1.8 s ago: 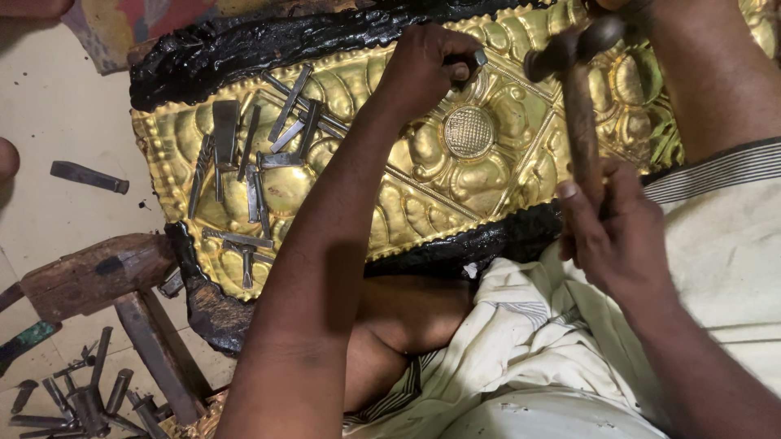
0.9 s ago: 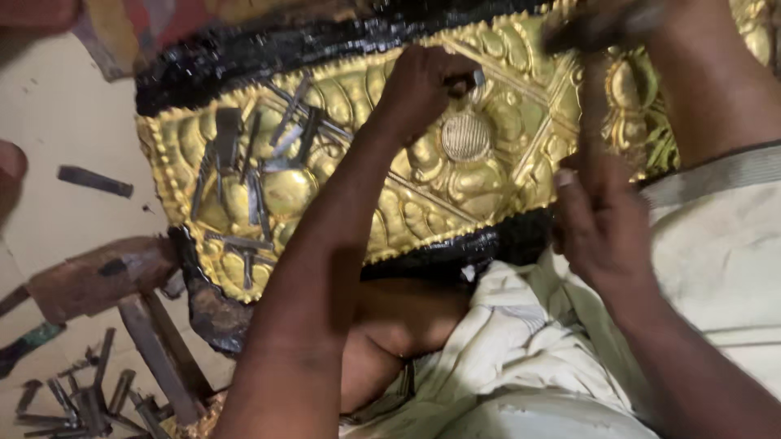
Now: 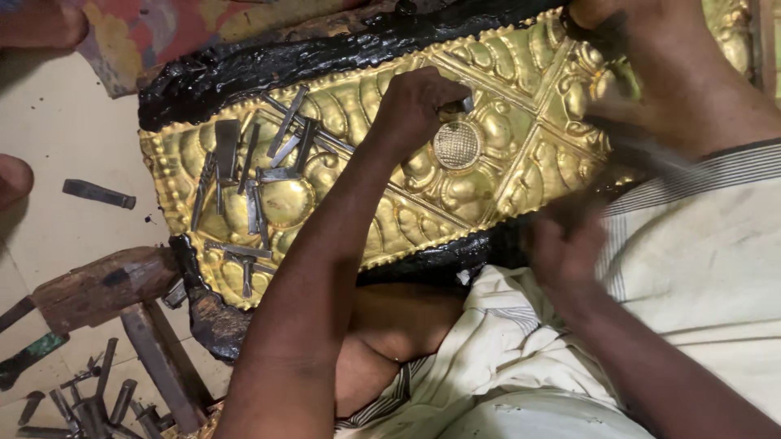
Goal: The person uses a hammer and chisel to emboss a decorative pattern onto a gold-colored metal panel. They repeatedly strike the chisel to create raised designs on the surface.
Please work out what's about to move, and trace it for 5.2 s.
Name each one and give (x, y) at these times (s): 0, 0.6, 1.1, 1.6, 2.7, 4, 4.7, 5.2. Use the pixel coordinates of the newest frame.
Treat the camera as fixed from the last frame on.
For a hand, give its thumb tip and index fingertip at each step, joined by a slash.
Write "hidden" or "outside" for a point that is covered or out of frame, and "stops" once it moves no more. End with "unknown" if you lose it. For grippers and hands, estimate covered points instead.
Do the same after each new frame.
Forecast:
ball-peen hammer with wooden handle: (616, 171) (589, 157) (534, 161) (529, 168) (539, 161) (528, 161) stops
small steel chisel: (459, 105) (459, 108) (462, 120) (461, 128) (401, 55) (192, 169) hidden hidden
left hand: (444, 101)/(468, 94) (454, 109)/(466, 109) (453, 114)/(461, 114) (459, 112)/(465, 118) (404, 49)/(405, 36) (213, 173)/(199, 164) (251, 219)/(242, 181) (236, 230)/(242, 218)
right hand: (545, 199)/(554, 198) (534, 205)/(547, 200) (516, 211)/(528, 203) (513, 214)/(526, 213) (518, 204)/(520, 225) (505, 202)/(508, 217) stops

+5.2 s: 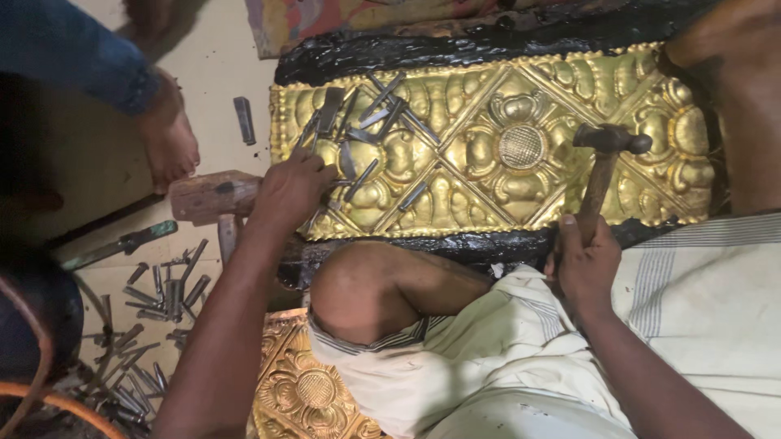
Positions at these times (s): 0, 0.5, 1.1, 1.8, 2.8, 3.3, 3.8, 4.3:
ball-peen hammer with wooden handle: (600, 178) (605, 174) (628, 157) (615, 137) (696, 135) (593, 141) (659, 136) (582, 158)
small steel chisel: hidden (499, 64) (529, 85) (531, 90) (539, 105) (540, 106) (542, 107) (538, 115)
left hand: (319, 184)/(327, 175) (498, 86)/(499, 65) (537, 98)/(528, 92) (533, 99)/(529, 95) (518, 110)/(539, 97) (525, 107)/(545, 100) (530, 104)/(549, 102) (534, 97)/(547, 108)
right hand: (566, 216)/(565, 230) (575, 214)/(572, 231) (601, 205)/(599, 219) (595, 190)/(603, 203) (630, 189)/(640, 192) (591, 191)/(602, 190) (604, 198)/(616, 202) (577, 204)/(595, 204)

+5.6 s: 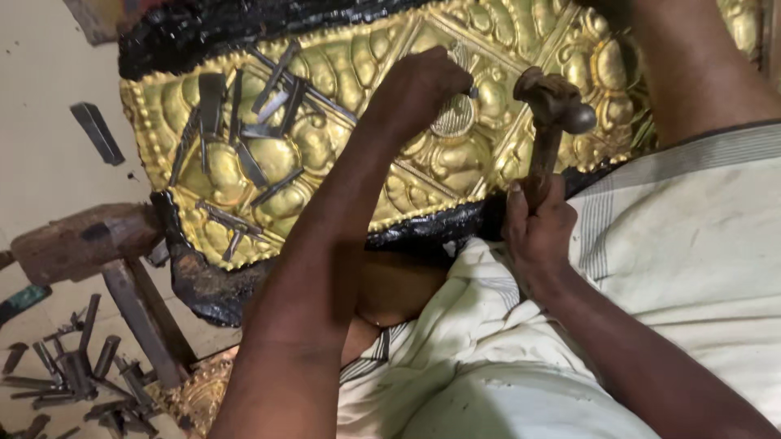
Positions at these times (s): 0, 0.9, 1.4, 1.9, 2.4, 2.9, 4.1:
ball-peen hammer with wooden handle: (548, 137) (534, 138) (506, 137) (511, 132) (517, 120) (517, 84) (587, 130)
small steel chisel: (467, 90) (452, 54) (414, 27) (431, 51) (433, 50) (434, 60) (456, 76)
left hand: (452, 94)/(462, 95) (433, 58)/(448, 51) (423, 42)/(424, 27) (438, 59)/(438, 37) (426, 57)/(440, 35) (433, 56)/(446, 42) (441, 64)/(456, 62)
right hand: (507, 190)/(518, 191) (504, 189)/(515, 196) (490, 188)/(500, 178) (503, 182)/(521, 155) (511, 170)/(521, 171) (517, 137)/(533, 138) (532, 167)/(540, 166)

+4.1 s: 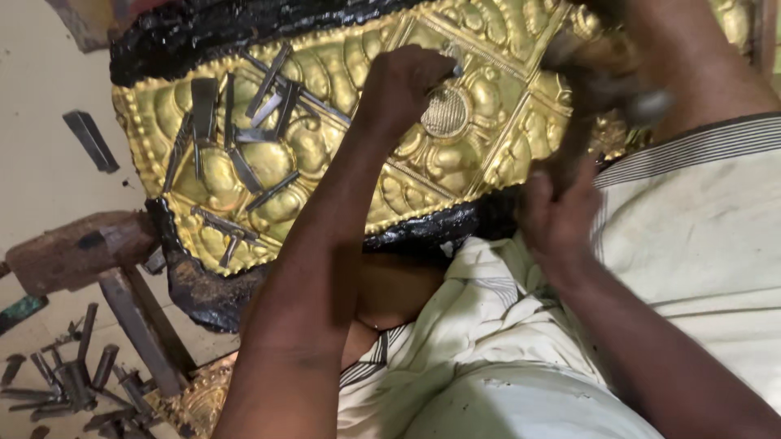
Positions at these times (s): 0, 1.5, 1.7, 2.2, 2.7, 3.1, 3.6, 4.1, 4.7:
ball-peen hammer with wooden handle: (583, 122) (528, 124) (670, 168) (598, 108) (548, 110) (535, 100) (532, 88) (615, 91) (575, 81)
small steel chisel: (450, 71) (455, 71) (365, 8) (427, 28) (454, 44) (466, 45) (459, 42) (462, 49) (454, 57)
left hand: (436, 59)/(450, 56) (442, 67)/(455, 64) (398, 0)/outside (438, 43)/(439, 32) (457, 52)/(456, 28) (461, 55)/(468, 33) (461, 54)/(462, 34) (455, 58)/(464, 37) (451, 64)/(460, 50)
right hand: (528, 161)/(537, 159) (509, 173)/(516, 176) (565, 164)/(560, 169) (555, 151)/(553, 155) (522, 158)/(523, 160) (514, 153)/(517, 160) (515, 139)/(517, 142) (554, 142)/(552, 134) (540, 149)/(545, 152)

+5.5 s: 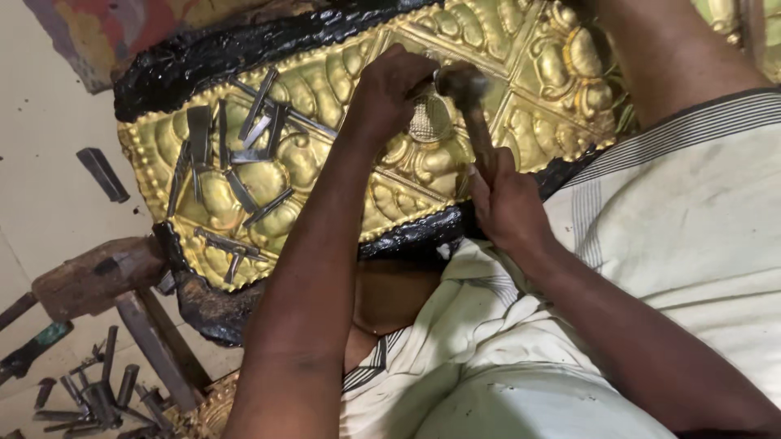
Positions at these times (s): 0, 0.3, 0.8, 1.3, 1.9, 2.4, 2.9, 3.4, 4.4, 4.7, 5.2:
ball-peen hammer with wooden handle: (476, 122) (477, 132) (473, 143) (476, 145) (622, 180) (556, 95) (511, 135) (480, 96) (451, 110) (452, 115) (467, 117)
small steel chisel: (431, 78) (437, 82) (436, 95) (435, 103) (285, 27) (328, 56) (376, 68) (385, 72) (387, 84) (391, 93) (393, 94)
left hand: (420, 84)/(440, 64) (419, 93)/(439, 72) (424, 94)/(438, 82) (424, 97)/(437, 94) (301, 23)/(296, 19) (347, 62)/(344, 42) (387, 67)/(393, 55) (384, 76)/(394, 56) (388, 83)/(399, 61) (388, 89)/(401, 67) (384, 97)/(397, 77)
right hand: (478, 168)/(492, 155) (472, 177)/(489, 169) (476, 185)/(491, 174) (475, 188)/(489, 183) (543, 162)/(553, 155) (533, 155)/(549, 136) (510, 185)/(516, 153) (499, 148)/(517, 86) (474, 147)/(480, 89) (479, 156)/(485, 104) (480, 162)/(484, 114)

